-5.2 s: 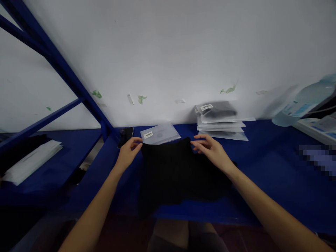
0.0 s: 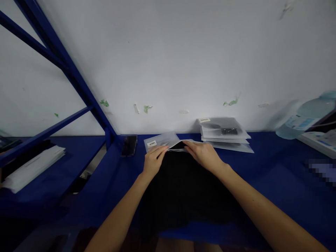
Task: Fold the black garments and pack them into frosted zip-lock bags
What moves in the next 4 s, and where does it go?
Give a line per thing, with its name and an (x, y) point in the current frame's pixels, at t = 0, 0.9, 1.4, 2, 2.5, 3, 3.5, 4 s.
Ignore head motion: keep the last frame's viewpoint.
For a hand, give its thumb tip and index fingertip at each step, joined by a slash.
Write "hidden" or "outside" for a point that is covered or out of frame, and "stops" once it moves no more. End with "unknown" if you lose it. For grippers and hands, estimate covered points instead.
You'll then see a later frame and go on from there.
frosted zip-lock bag: (180, 146) (184, 142) (164, 140) stops
black garment: hidden (178, 151) (177, 174) (171, 183) (178, 189) (178, 192) (193, 187) (190, 191)
right hand: (186, 147)/(183, 141) (186, 152)/(181, 146) (185, 186)/(181, 183) (169, 193)/(171, 196) (204, 184)/(204, 188) (196, 194)/(199, 184) (238, 169)/(239, 169) (235, 176)/(236, 169)

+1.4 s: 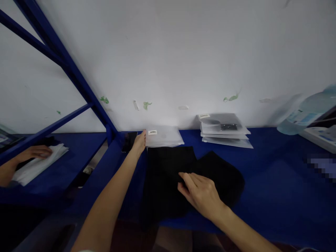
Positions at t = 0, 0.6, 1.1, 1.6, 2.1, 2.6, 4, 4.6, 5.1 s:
black garment: (176, 168) (170, 177) (176, 183) (176, 185) (190, 181) (188, 184) (187, 190) (184, 188) (184, 186)
left hand: (148, 129)/(149, 131) (151, 166)/(159, 171) (155, 179)/(154, 174) (154, 177)/(158, 178) (148, 173)/(147, 165) (144, 167)/(141, 159) (143, 215)/(149, 216) (142, 177)/(146, 174) (151, 164)/(151, 153)
right hand: (183, 179)/(179, 176) (167, 186)/(169, 189) (201, 177)/(201, 181) (194, 187)/(196, 178) (235, 163)/(236, 164) (232, 170)/(234, 163) (234, 206)/(230, 203) (198, 173)/(200, 176) (216, 169)/(210, 163)

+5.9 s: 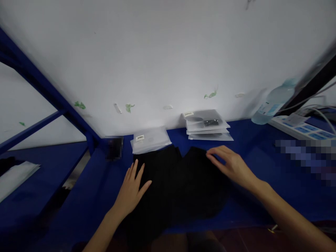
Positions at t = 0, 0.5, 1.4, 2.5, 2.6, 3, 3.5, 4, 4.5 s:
black garment: (175, 188) (181, 196) stops
frosted zip-lock bag: (206, 120) (206, 120) (206, 120) (163, 146) (164, 146) (164, 146) (163, 147) (164, 148) (166, 147)
right hand: (208, 158)/(205, 154) (217, 184)/(209, 165) (218, 125)/(218, 127) (179, 138)/(176, 144) (184, 138)/(182, 141) (187, 142)/(186, 140) stops

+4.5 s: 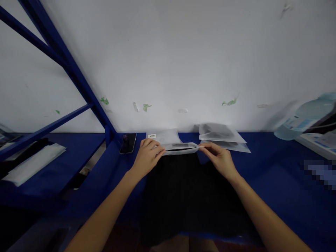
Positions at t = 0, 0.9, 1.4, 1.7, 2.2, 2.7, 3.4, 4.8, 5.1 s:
frosted zip-lock bag: (178, 148) (177, 155) (172, 142) (165, 132) (159, 139) (159, 142) stops
black garment: hidden (179, 159) (178, 154) (175, 170) (175, 185) (169, 189) (181, 190) (194, 193) (193, 196)
left hand: (165, 149)/(165, 150) (157, 152)/(157, 163) (163, 141)/(166, 142) (153, 135)/(157, 134) (148, 139)/(149, 141) (158, 186)/(156, 184) (158, 180)/(156, 179) (152, 170)/(152, 168) (151, 167)/(151, 164)
right hand: (202, 148)/(200, 146) (187, 159)/(181, 150) (187, 158)/(184, 155) (183, 186)/(176, 180) (182, 202)/(177, 193) (168, 204)/(171, 182) (202, 175)/(203, 169) (240, 168)/(243, 162) (207, 174)/(206, 166)

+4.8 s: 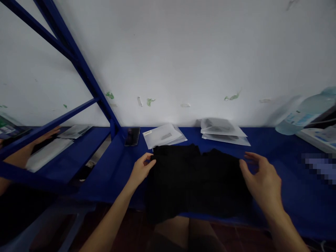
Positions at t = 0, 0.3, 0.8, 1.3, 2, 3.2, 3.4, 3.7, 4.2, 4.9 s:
left hand: (156, 160)/(155, 158) (155, 158)/(155, 155) (151, 216)/(158, 209) (148, 176)/(156, 166) (153, 151)/(153, 145) (168, 228)/(173, 198) (159, 214)/(169, 209) (157, 210)/(163, 210) (147, 213)/(151, 214) (158, 197)/(161, 175)
right hand: (239, 158)/(243, 153) (207, 164)/(207, 157) (231, 204)/(230, 204) (203, 170)/(203, 170) (210, 155)/(209, 149) (231, 161)/(226, 156) (231, 164)/(228, 158) (238, 172)/(242, 170) (244, 186)/(242, 181) (249, 143)/(248, 148)

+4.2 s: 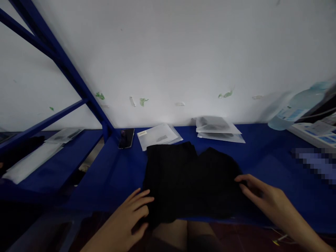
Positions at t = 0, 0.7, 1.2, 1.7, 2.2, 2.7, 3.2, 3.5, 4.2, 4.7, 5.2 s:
frosted zip-lock bag with black garment: (216, 125) (216, 125) (216, 124) (207, 128) (197, 132) (188, 141) (188, 143) (185, 144) (184, 144) (184, 145) (183, 151)
left hand: (143, 220)/(147, 220) (155, 201)/(157, 178) (154, 201)/(156, 178) (154, 201)/(157, 178) (155, 160)/(156, 153) (173, 140)/(174, 142) (173, 146)/(176, 147) (163, 144)/(166, 146) (162, 146)/(164, 147) (163, 149)/(166, 148) (165, 146)/(166, 156)
right hand: (240, 184)/(238, 179) (244, 141)/(243, 145) (229, 130)/(228, 135) unknown

